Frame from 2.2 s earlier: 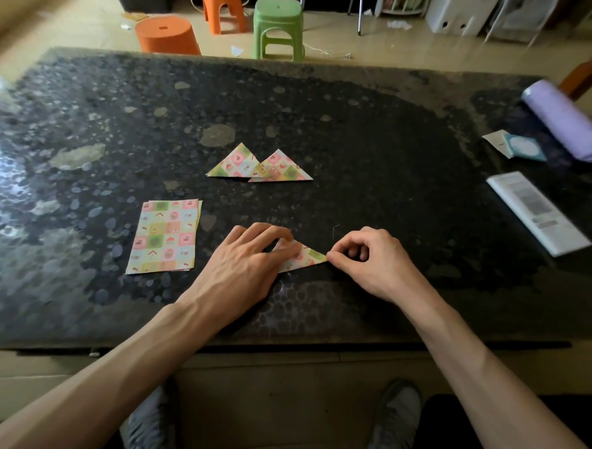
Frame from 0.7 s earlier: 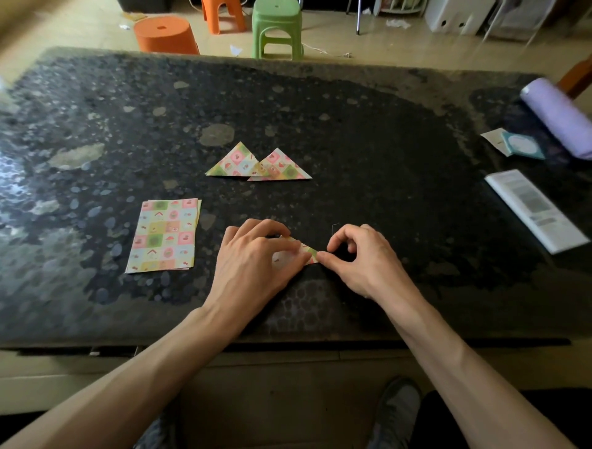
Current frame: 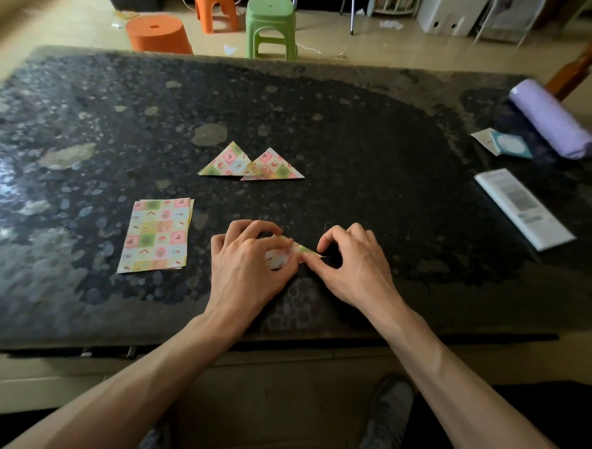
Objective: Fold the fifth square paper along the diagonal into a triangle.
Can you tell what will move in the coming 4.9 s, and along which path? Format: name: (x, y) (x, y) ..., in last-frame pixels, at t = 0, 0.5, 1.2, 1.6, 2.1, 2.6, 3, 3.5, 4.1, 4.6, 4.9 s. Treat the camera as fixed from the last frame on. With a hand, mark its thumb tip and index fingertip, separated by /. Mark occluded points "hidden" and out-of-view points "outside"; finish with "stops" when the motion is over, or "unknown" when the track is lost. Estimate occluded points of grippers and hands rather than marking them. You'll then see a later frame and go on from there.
left hand: (299, 254)/(291, 245) (296, 254)/(289, 244) (308, 256)/(288, 247) (302, 251)/(289, 240) (300, 251)/(283, 231) (293, 252)/(283, 229) (295, 253)/(281, 231) (279, 247)/(265, 253) (250, 267)/(242, 254) (266, 250)/(246, 252) (265, 262)/(250, 254)
right hand: (300, 253)/(319, 249) (324, 251)/(327, 244) (308, 250)/(322, 244) (307, 250)/(321, 245) (299, 252)/(320, 246) (302, 252)/(318, 242) (292, 252)/(299, 248) stops

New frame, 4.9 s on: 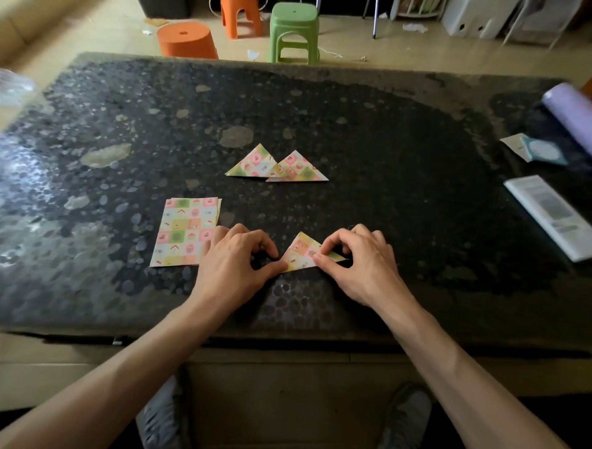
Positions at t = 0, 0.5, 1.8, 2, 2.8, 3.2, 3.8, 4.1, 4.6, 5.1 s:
patterned paper triangle (fifth paper): (303, 254) (304, 253) (305, 254) (305, 254) (307, 255) (307, 260) (308, 265) (307, 269) (319, 283) (334, 321)
left hand: (289, 263)/(276, 254) (291, 265)/(270, 254) (279, 267)/(272, 251) (279, 266)/(272, 251) (304, 269)/(303, 247) (307, 273)/(305, 248) (308, 281)/(306, 252) (311, 280)/(306, 256) (316, 336)/(319, 263) (337, 341)/(338, 306)
right hand: (312, 252)/(324, 249) (288, 264)/(325, 253) (335, 259)/(338, 241) (341, 257)/(341, 239) (323, 259)/(327, 248) (317, 256)/(330, 245) (318, 257)/(321, 242) (305, 258)/(319, 257) (323, 249)/(326, 241) (329, 246)/(328, 239)

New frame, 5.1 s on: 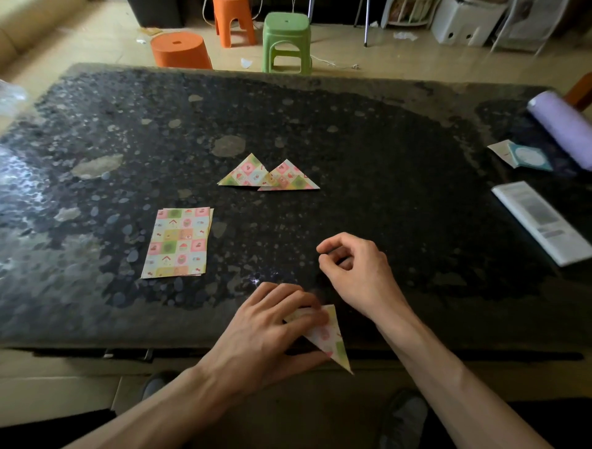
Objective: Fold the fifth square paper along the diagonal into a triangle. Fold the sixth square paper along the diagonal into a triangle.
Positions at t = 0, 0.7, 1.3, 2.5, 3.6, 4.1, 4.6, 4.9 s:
patterned paper triangle (fifth paper): (325, 331) (271, 238) (274, 183) (284, 180) stops
patterned square paper with white back (sixth paper): hidden hidden hidden (180, 241) (234, 236) (246, 236) stops
stack of patterned square papers: (179, 242) (179, 242) (179, 242) (185, 243) (190, 241) (184, 239) (173, 223) (182, 236)
left hand: (329, 351)/(329, 314) (273, 239)/(273, 243) (216, 201)/(221, 199) (181, 243)/(151, 229) (206, 252)/(189, 224) (186, 247)/(177, 219) (249, 240)/(229, 207) (242, 239)/(229, 203)
right hand: (320, 254)/(319, 248) (281, 264)/(281, 255) (290, 201)/(291, 191) (184, 249)/(216, 228) (217, 248)/(247, 206) (245, 246)/(272, 208) (246, 243)/(261, 213) (246, 251)/(264, 216)

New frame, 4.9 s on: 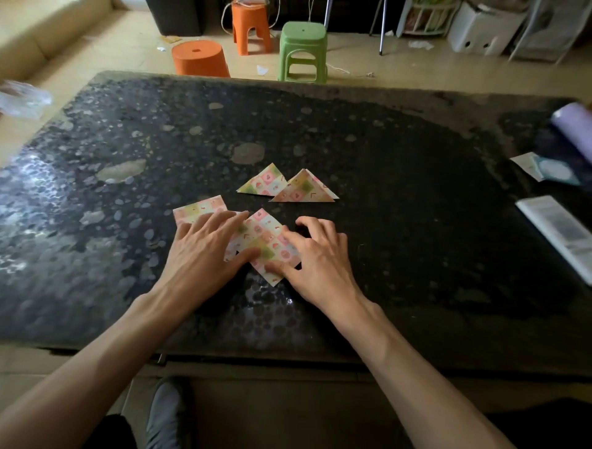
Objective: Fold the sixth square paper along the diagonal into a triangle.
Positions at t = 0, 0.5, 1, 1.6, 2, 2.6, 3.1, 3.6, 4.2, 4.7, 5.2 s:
patterned square paper with white back (sixth paper): (265, 246) (263, 247) (287, 221) (323, 274) (326, 275) (328, 272) (325, 270) stops
left hand: (261, 248)/(248, 211) (253, 235)/(251, 205) (281, 230)/(282, 223) (296, 295)/(299, 288) (304, 288)/(298, 279) (307, 286)/(300, 285) (306, 286)/(289, 288) (306, 284)/(288, 283) (298, 284)/(289, 281) (296, 274)/(289, 272) (298, 285)/(297, 274)
right hand: (265, 259)/(282, 224) (276, 258)/(275, 234) (319, 217)/(321, 207) (330, 302)/(327, 290) (319, 290)/(320, 297) (331, 271)/(336, 276) (319, 260)/(326, 264) (316, 258)/(328, 261) (317, 258)/(327, 259) stops

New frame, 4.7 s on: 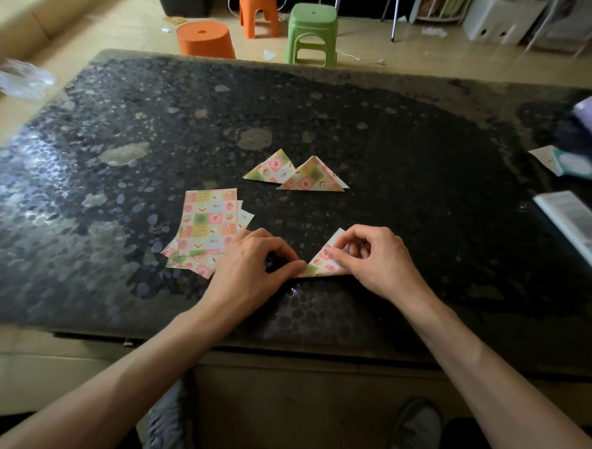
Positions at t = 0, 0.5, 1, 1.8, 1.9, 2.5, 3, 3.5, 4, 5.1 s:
left hand: (304, 264)/(297, 262) (306, 276)/(305, 264) (303, 269)/(308, 262) (309, 276)/(312, 266) (309, 276)/(312, 265) (309, 277)/(313, 266) (286, 259)/(305, 261) (311, 275)/(313, 264) stops

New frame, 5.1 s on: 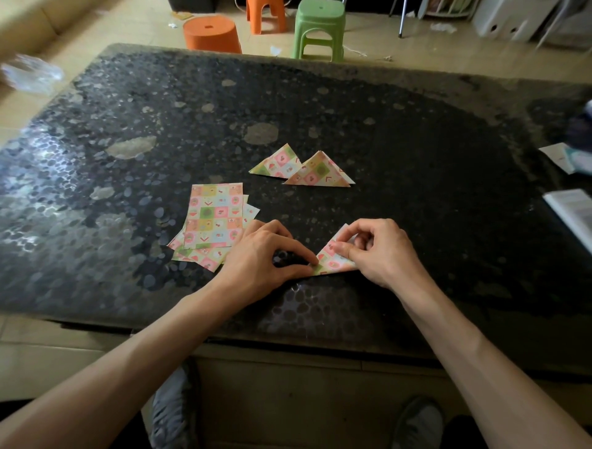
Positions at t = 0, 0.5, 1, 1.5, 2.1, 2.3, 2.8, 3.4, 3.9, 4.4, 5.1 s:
left hand: (316, 269)/(319, 258) (315, 271)/(319, 258) (317, 271)/(319, 258) (319, 272)/(320, 257) (298, 274)/(313, 253) (298, 272)/(314, 253) (312, 271)/(312, 254) (310, 269)/(315, 246) (320, 267)/(325, 256) stops
right hand: (332, 245)/(339, 244) (334, 245)/(340, 243) (328, 246)/(339, 243) (315, 270)/(338, 238) (314, 272)/(340, 233) (314, 272)/(339, 236) (333, 244)/(341, 250) (332, 244)/(343, 249) (330, 249)/(346, 243) (332, 261)/(344, 255) (331, 263)/(348, 263)

